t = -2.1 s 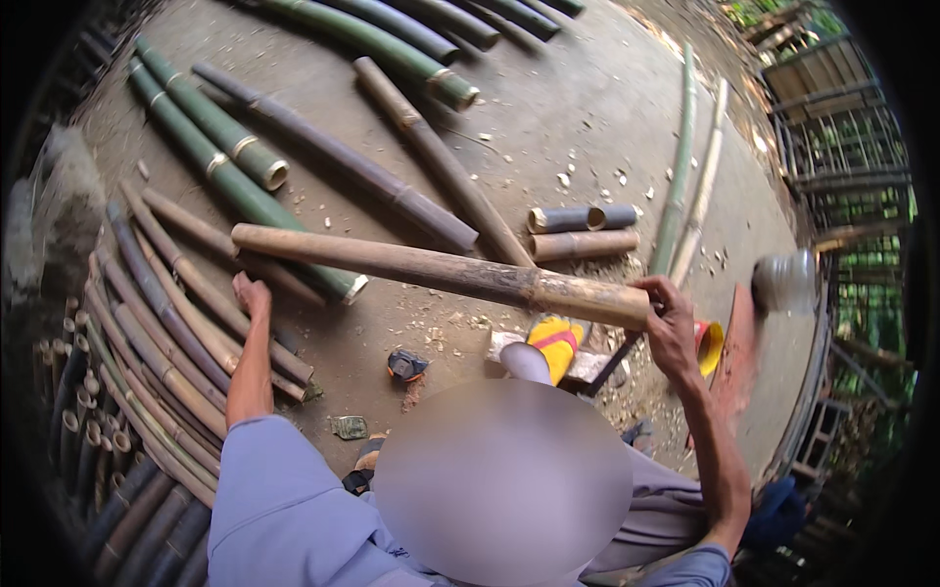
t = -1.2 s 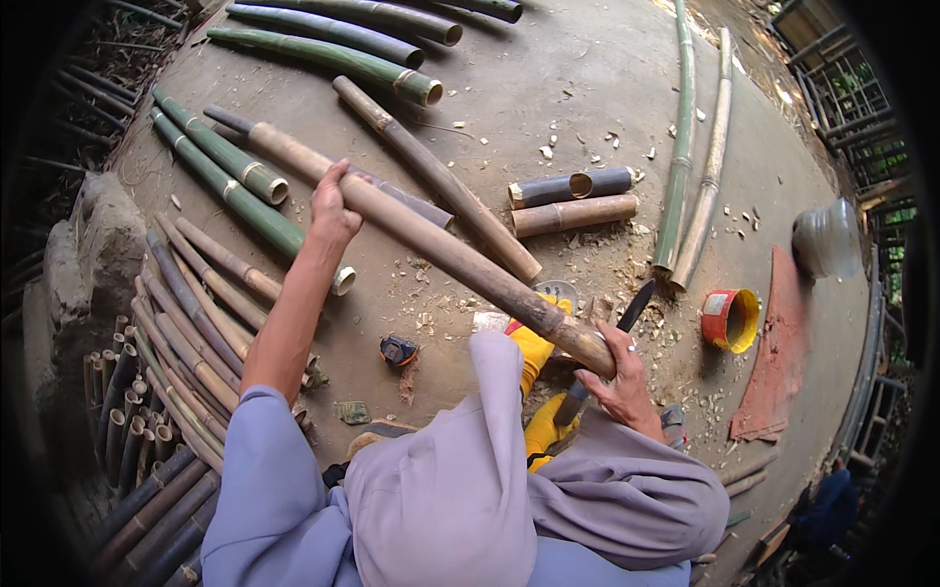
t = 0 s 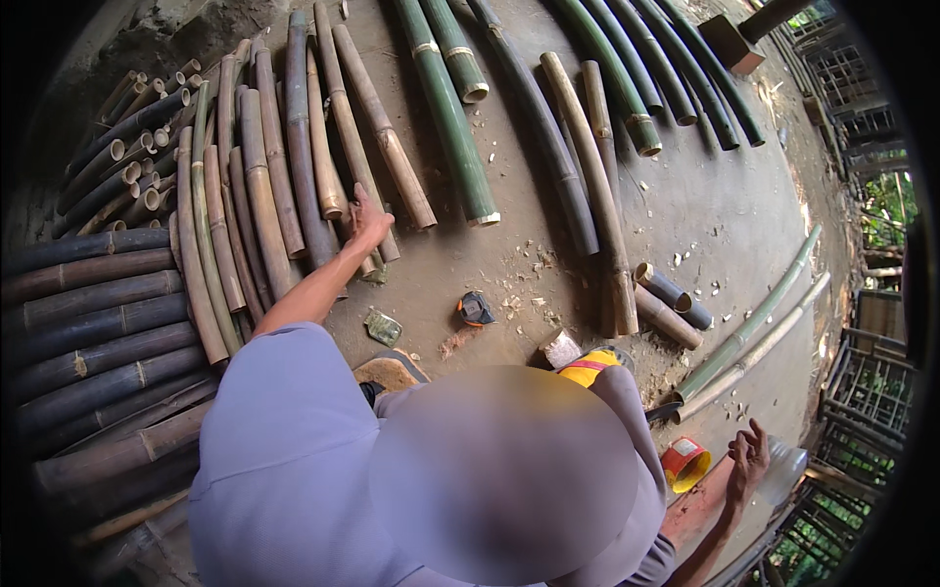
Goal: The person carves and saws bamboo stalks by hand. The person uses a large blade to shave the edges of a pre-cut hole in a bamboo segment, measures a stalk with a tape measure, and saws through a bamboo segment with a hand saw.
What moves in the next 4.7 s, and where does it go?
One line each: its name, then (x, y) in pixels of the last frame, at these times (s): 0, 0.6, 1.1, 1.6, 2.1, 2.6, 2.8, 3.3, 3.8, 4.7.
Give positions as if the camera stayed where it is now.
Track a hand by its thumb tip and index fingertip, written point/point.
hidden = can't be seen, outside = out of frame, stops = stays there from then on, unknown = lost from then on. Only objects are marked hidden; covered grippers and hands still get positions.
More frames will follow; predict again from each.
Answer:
thin tan bamboo pole with a branch stub: (348, 132) (386, 129) stops
long dark purplish-brown bamboo pole: (301, 154) (336, 152) stops
greyish-tan bamboo pole: (260, 198) (260, 198) (270, 199) (311, 201) (344, 193) (344, 193) (339, 195) (213, 220) (200, 260) (190, 243)
long greyish-brown bamboo pole: (228, 154) (228, 154) (228, 154) (228, 154) (228, 154) (228, 154) (228, 154) (228, 154) (228, 154) (212, 206)
left hand: (386, 219)/(354, 184) (370, 203)/(340, 185) (306, 225)/(267, 197) (323, 227)/(310, 200) (285, 251)/(260, 246) (375, 259)/(358, 259) (381, 258)/(365, 262) (250, 287)/(232, 291) (234, 341)/(212, 343) (271, 298)/(260, 306)
right hand: (741, 436)/(751, 420) (698, 428)/(704, 414) (695, 441)/(704, 430) (698, 433)/(704, 422) (699, 446)/(704, 436) (700, 440)/(705, 431) (700, 439)/(706, 428) unknown

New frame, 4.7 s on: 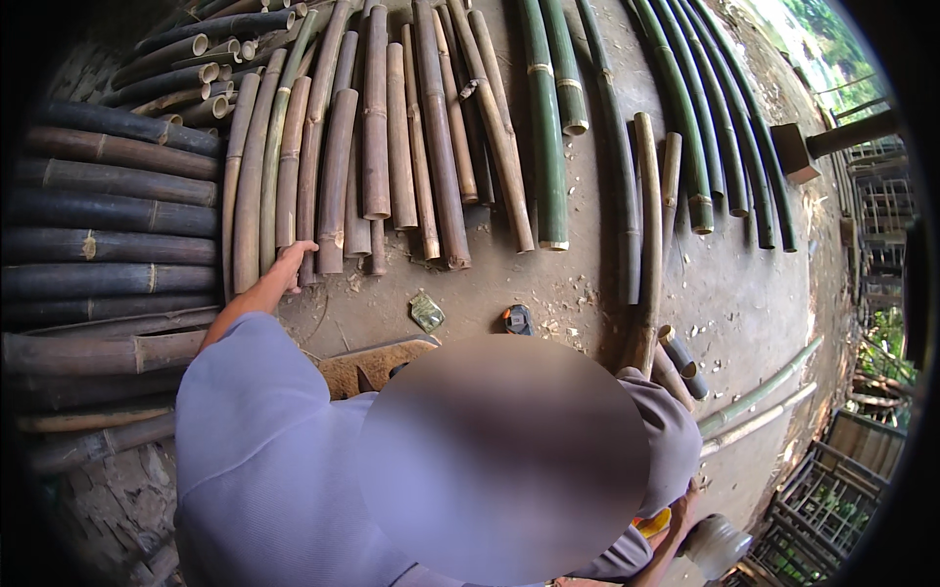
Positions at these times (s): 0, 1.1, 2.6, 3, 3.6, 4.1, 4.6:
medium pinkish-brown bamboo pole: (376, 113) (376, 113) (373, 100) (356, 92) (383, 113) stops
thin pale green bamboo pole: (272, 154) (290, 184) (303, 139) stops
left hand: (320, 247)/(300, 252) (267, 215)/(279, 232) (350, 189)/(366, 168) (318, 173)/(334, 147) (383, 221)/(397, 200) (508, 245)/(492, 235) (476, 243)/(479, 219)

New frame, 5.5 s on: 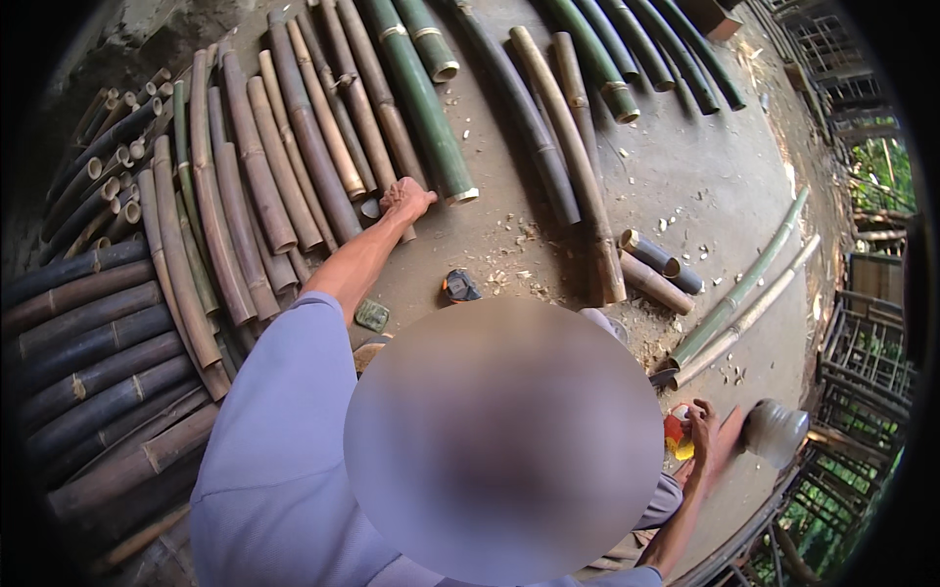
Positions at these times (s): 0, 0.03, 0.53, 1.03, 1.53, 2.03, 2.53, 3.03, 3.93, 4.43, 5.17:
medium tan bamboo pole: (380, 97) (386, 95) (365, 85) (514, 109) (544, 113) stops
long dark purplish-brown bamboo pole: (307, 139) (307, 139) (307, 139) (307, 139) (307, 139) (311, 147) (328, 141) stops
medium pinkish-brown bamboo pole: (253, 153) (253, 153) (253, 153) (253, 153) (253, 153) (253, 153) (248, 152) (296, 134) (305, 148) stops
long greyish-brown bamboo pole: (207, 191) (207, 191) (207, 191) (207, 191) (207, 191) (207, 191) (207, 191) (207, 191) (207, 191) (213, 198) (220, 173)
left hand: (429, 199)/(407, 193) (427, 197)/(408, 191) (416, 158)/(416, 162) (555, 214)/(549, 219) (479, 230)/(475, 218) (355, 220)/(327, 208) (299, 214)/(274, 202) (346, 224)/(308, 201) (278, 240)/(249, 219) (255, 261)/(221, 251) (303, 263)/(297, 239)
right hand: (691, 407)/(694, 399) (692, 406)/(694, 398) (687, 409)/(690, 400) (686, 410)/(688, 402) (686, 408)/(688, 399) (692, 410)/(694, 402) (700, 401)/(704, 391) (701, 396)/(704, 387) (699, 393)/(703, 384) (702, 379)/(706, 369) (704, 368)/(708, 359)

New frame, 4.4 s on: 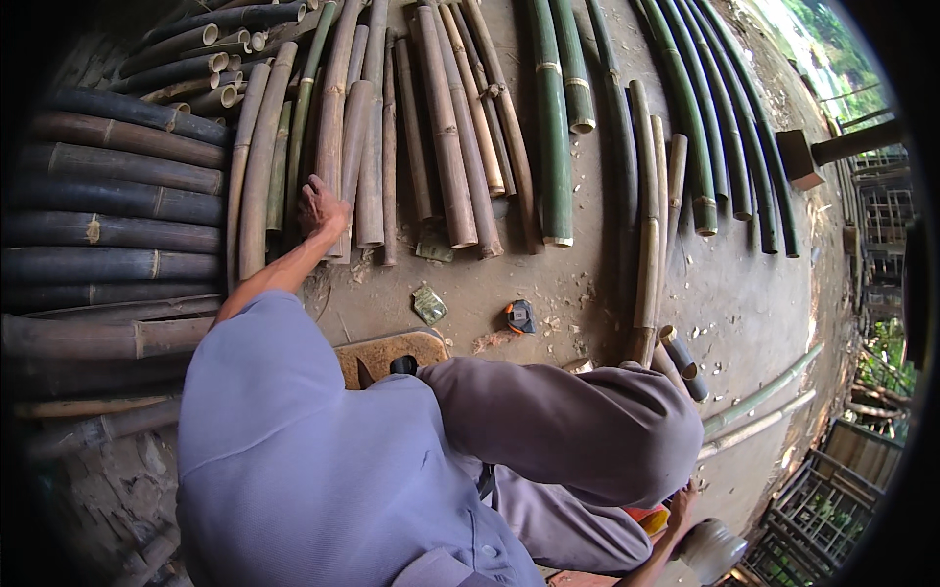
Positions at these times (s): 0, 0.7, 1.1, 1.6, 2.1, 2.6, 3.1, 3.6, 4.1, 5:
greyish-tan bamboo pole: (258, 158) (258, 158) (258, 158) (258, 158) (258, 158) (258, 158) (258, 158) (258, 157) (227, 156) (234, 157)
long greyish-brown bamboo pole: (331, 125) (356, 107) (353, 114) (392, 129) stops
smooth tan and grey bamboo pole: (238, 169) (238, 169) (238, 169) (238, 169) (227, 173) (234, 161) (310, 136) (212, 155) stops
left hand: (341, 203)/(312, 176) (391, 229)/(395, 205) (374, 240)/(377, 214) (335, 208)/(329, 186) (241, 262)/(242, 261) (248, 183)/(251, 192) (334, 181)/(317, 178) (275, 241)/(244, 222) (231, 229)/(210, 212) (308, 270)/(288, 251)
right hand: (677, 478)/(682, 472) (683, 469)/(688, 463) (679, 474)/(683, 468) (673, 482)/(677, 477) (668, 485)/(671, 481) (675, 478)/(677, 474) (678, 485)/(679, 481) (672, 492)/(674, 488) stops

